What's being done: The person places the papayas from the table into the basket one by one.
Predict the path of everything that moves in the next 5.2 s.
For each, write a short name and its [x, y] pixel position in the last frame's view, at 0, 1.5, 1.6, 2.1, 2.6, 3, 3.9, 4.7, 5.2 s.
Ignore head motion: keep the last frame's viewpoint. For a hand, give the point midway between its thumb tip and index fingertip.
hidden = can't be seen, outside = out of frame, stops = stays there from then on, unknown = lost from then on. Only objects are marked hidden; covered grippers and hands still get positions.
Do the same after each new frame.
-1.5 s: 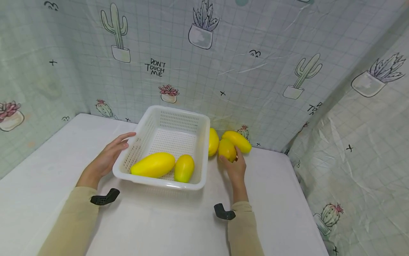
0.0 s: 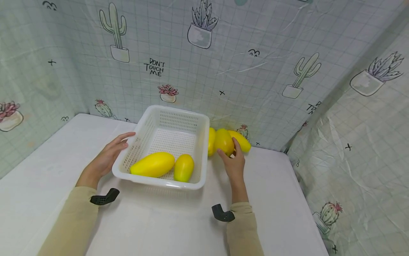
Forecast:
small yellow papaya: [224, 142] [219, 141] [219, 141] [218, 140] [214, 140] [211, 140] [205, 143] [167, 131] [167, 131]
right hand: [224, 143] [220, 141] [220, 141] [219, 140] [215, 140] [211, 141] [205, 143] stops

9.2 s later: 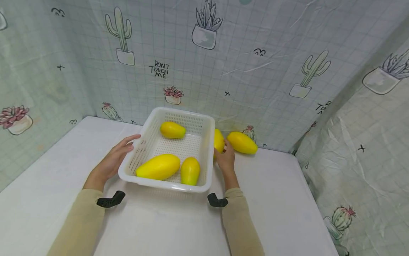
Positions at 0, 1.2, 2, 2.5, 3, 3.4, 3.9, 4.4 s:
right hand: [217, 143] [215, 142] [218, 143] [221, 143] [223, 141] [225, 140] [226, 139] [227, 138]

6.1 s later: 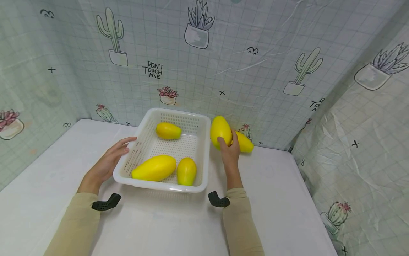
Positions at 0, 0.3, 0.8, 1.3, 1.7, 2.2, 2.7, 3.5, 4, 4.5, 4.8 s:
large yellow papaya: [221, 133] [220, 132] [219, 130] [216, 130] [215, 129] [211, 129] [210, 130] [207, 130] [194, 137] [179, 147] [179, 147]
right hand: [224, 132] [223, 132] [222, 131] [219, 130] [217, 129] [213, 129] [211, 130] [209, 131] [205, 132] stops

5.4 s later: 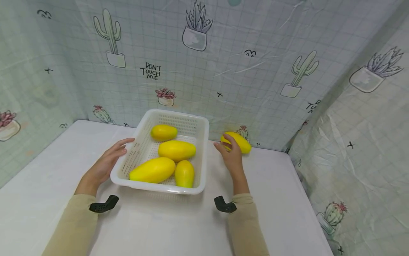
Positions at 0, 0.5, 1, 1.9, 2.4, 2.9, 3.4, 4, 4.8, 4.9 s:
right hand: [217, 139] [227, 140] [235, 140] [240, 142] [242, 144] [245, 144] [245, 144] [244, 145] [242, 147] [240, 147]

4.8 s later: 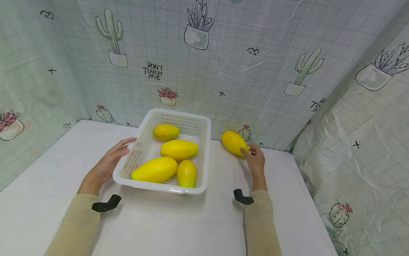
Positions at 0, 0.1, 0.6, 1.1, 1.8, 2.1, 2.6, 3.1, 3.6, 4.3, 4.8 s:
large yellow papaya: [235, 144] [234, 144] [233, 144] [232, 144] [231, 143] [230, 143] [231, 142] [231, 140] [230, 138] [230, 134] [228, 132]
right hand: [245, 146] [243, 147] [238, 147] [236, 149] [238, 147] [238, 147] [238, 146] [238, 144] [238, 143] [239, 140] [236, 138]

